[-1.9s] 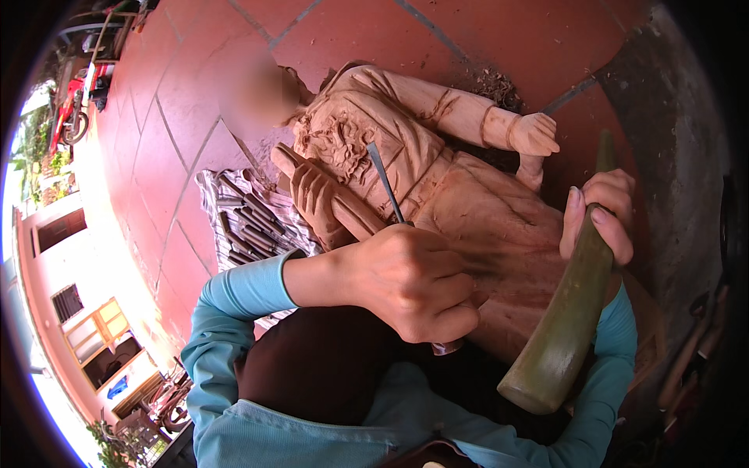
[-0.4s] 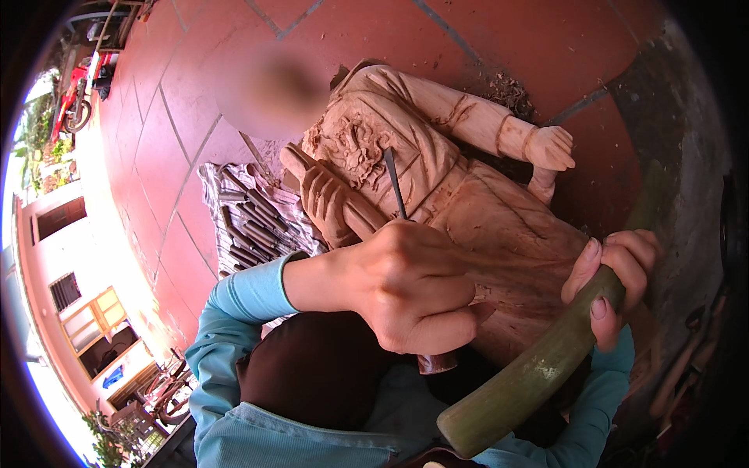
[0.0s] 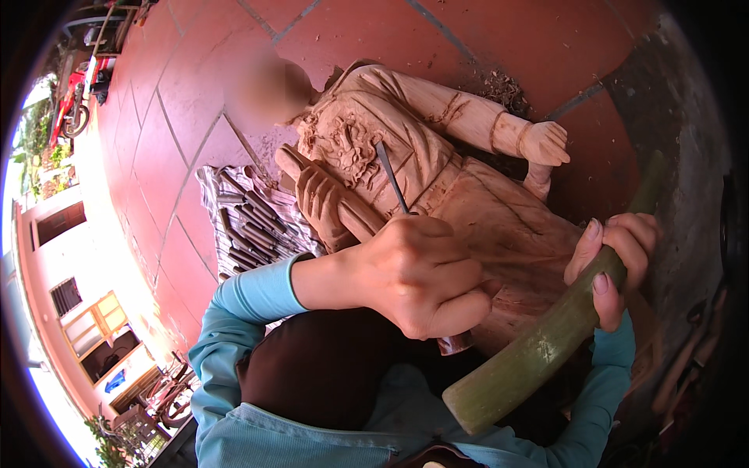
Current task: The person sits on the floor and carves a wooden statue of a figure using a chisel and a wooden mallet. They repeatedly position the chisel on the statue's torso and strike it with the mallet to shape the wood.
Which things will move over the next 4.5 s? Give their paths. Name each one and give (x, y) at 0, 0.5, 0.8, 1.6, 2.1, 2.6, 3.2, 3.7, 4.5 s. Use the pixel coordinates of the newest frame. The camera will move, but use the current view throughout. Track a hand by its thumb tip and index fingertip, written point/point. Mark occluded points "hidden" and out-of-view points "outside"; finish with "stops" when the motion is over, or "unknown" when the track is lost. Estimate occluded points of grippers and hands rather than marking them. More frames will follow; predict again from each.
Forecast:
green mallet: (568, 318) (571, 313) (580, 296) (572, 288) (565, 268) (561, 248) (560, 156) (593, 117) (561, 130)
wide-bladed wood-handled chisel: (415, 236) (425, 234) (439, 218) (419, 223) (311, 257) (326, 256) (237, 267) (269, 272) hidden
left hand: (479, 273)/(457, 288) (489, 282)/(479, 287) (516, 235)/(483, 266) (493, 260)/(458, 282) (382, 254)/(392, 219) (383, 269)/(399, 232) (241, 261)/(230, 257) (268, 271)/(242, 266) (299, 248)/(299, 247)
right hand: (596, 218)/(584, 272) (591, 216)/(590, 268) (597, 201)/(605, 237) (589, 197)/(591, 237) (575, 187)/(582, 210) (564, 184)/(575, 193) (560, 162)/(559, 126) (573, 135)/(581, 102) (556, 146)/(560, 104)

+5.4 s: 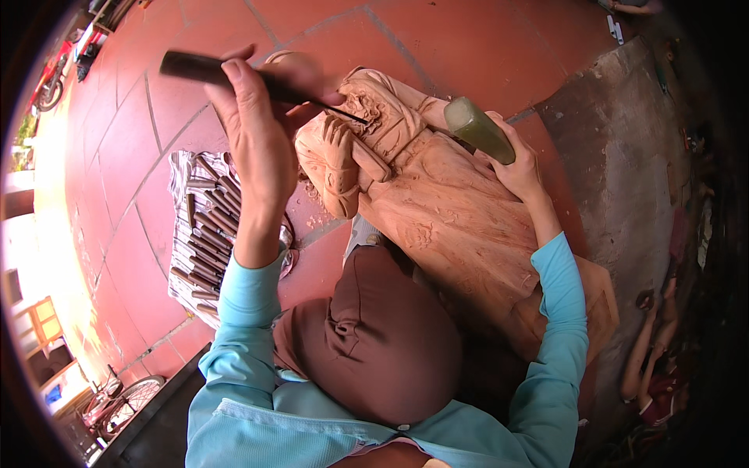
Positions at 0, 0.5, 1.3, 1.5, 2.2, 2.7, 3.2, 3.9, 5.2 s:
green mallet: (488, 137) (567, 117) (571, 111) (568, 111) (545, 101) (555, 109) (562, 111) (557, 102) (560, 118)
narrow-bladed wood-handled chisel: (267, 88) (460, 100) (439, 85) (438, 84) (422, 76) (443, 90) (440, 85) (431, 82) (446, 90)
left hand: (257, 66)/(261, 52) (522, 85)/(503, 76) (496, 55)/(482, 48) (489, 53)/(474, 41) (467, 40)/(455, 25) (503, 68)/(485, 54) (497, 59)/(482, 43) (480, 46)/(469, 30) (507, 72)/(491, 60)
right hand: (487, 150)/(492, 116) (547, 121)/(562, 107) (549, 111)/(555, 100) (546, 110)/(552, 94) (526, 114)/(535, 80) (531, 118)/(542, 90) (536, 122)/(547, 94) (534, 113)/(541, 98) (534, 119)/(545, 90)

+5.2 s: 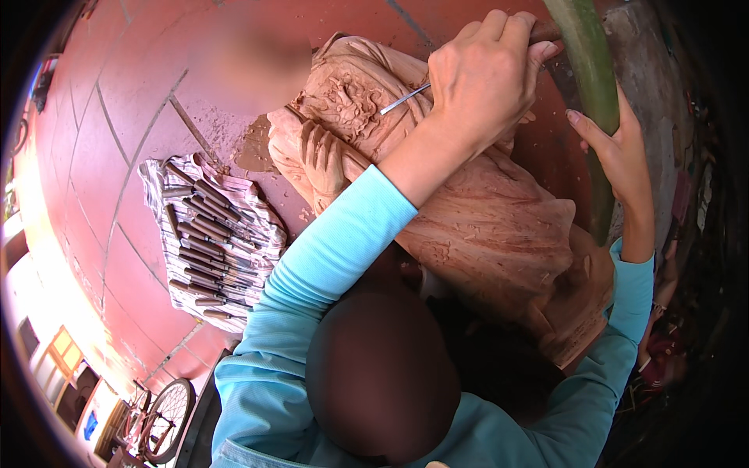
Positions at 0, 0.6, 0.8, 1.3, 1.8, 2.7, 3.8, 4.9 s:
green mallet: (600, 111) (605, 99) (601, 88) (598, 87) (593, 102) (602, 126) (591, 114) (597, 118)
narrow-bladed wood-handled chisel: (463, 70) (451, 61) (446, 53) (444, 55) (448, 66) (472, 89) (458, 76) (455, 63)
left hand: (550, 54)/(527, 33) (531, 19)/outside (512, 5)/outside (507, 5)/outside (517, 27)/(504, 11) (558, 86)/(557, 58) (533, 57)/(519, 24) (533, 26)/outside
right hand: (570, 109)/(581, 70) (577, 94)/(584, 55) (574, 85)/(584, 37) (571, 85)/(579, 38) (567, 106)/(577, 62) (570, 130)/(587, 88) (566, 119)/(581, 73) (568, 121)/(581, 85)

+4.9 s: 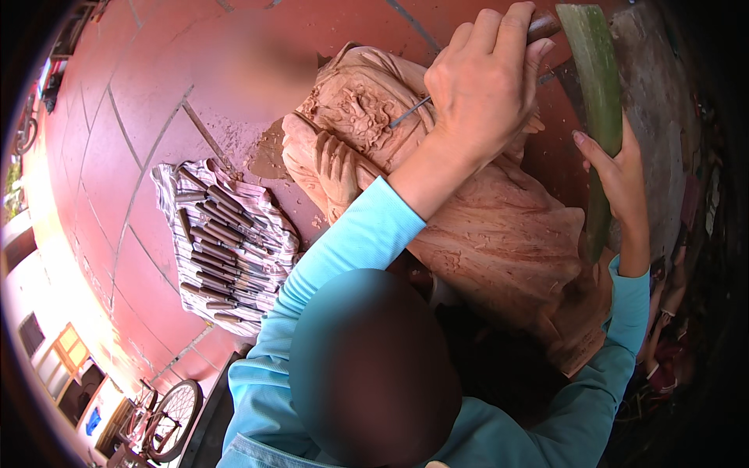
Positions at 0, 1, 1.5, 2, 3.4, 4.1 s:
green mallet: (605, 126) (587, 105) (600, 122) (589, 117) (582, 114) (552, 109)
narrow-bladed wood-handled chisel: (466, 76) (441, 70) (465, 82) (455, 81) (458, 105) (454, 105)
left hand: (541, 38)/outside (505, 21)/(498, 2) (540, 50)/(534, 27) (525, 55)/(515, 19) (533, 102)/(516, 81) (527, 100)/(513, 76)
right hand: (577, 130)/(589, 94) (563, 110)/(572, 63) (573, 120)/(585, 82) (568, 126)/(578, 82) (552, 112)/(554, 96) (537, 115)/(546, 102)

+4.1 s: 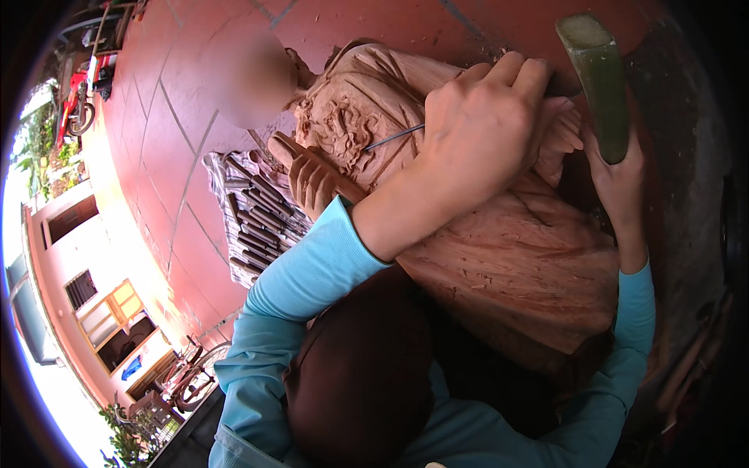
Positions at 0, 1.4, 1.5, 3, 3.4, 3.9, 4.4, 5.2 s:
green mallet: (609, 117) (620, 119) (624, 120) (703, 122) (633, 63) (661, 89) (683, 96) (669, 101)
narrow-bladed wood-handled chisel: (462, 113) (468, 117) (475, 121) (460, 93) (438, 72) (477, 98) (469, 99) (442, 112)
left hand: (562, 108)/(543, 72) (561, 125)/(549, 86) (572, 129)/(561, 88) (565, 30)/(530, 21) outside (593, 66)/(560, 29) (572, 56)/(541, 21) (548, 99)/outside
right hand: (589, 123)/(601, 107) (593, 125)/(606, 108) (594, 125)/(607, 108) (660, 101)/(666, 76) (615, 85)/(623, 53) (625, 105)/(636, 72) (638, 108)/(649, 83) (631, 117)/(643, 95)

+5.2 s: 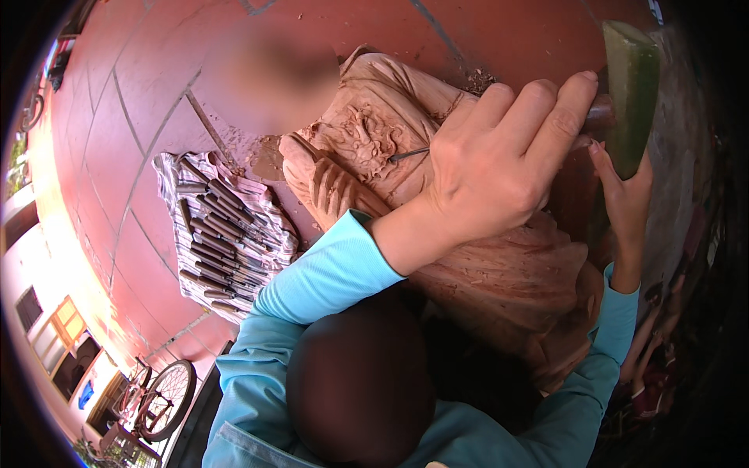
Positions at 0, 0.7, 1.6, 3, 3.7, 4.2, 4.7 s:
green mallet: (628, 131) (619, 209) (602, 214) (607, 233) (573, 312) (566, 305) (569, 308)
narrow-bladed wood-handled chisel: (480, 136) (487, 179) (475, 231) (462, 226) (443, 225) (439, 225) (431, 224)
left hand: (559, 136)/(580, 74) (560, 224)/(558, 188) (512, 293)/(537, 287) (511, 295)/(510, 284) (519, 288)/(471, 281) (518, 282)/(466, 279) (507, 289)/(453, 281)
right hand: (595, 141)/(606, 124) (578, 176)/(593, 165) (568, 173)/(582, 160) (580, 181)/(588, 180) (588, 242)/(598, 291) (592, 226)/(602, 273) (588, 224)/(597, 271)

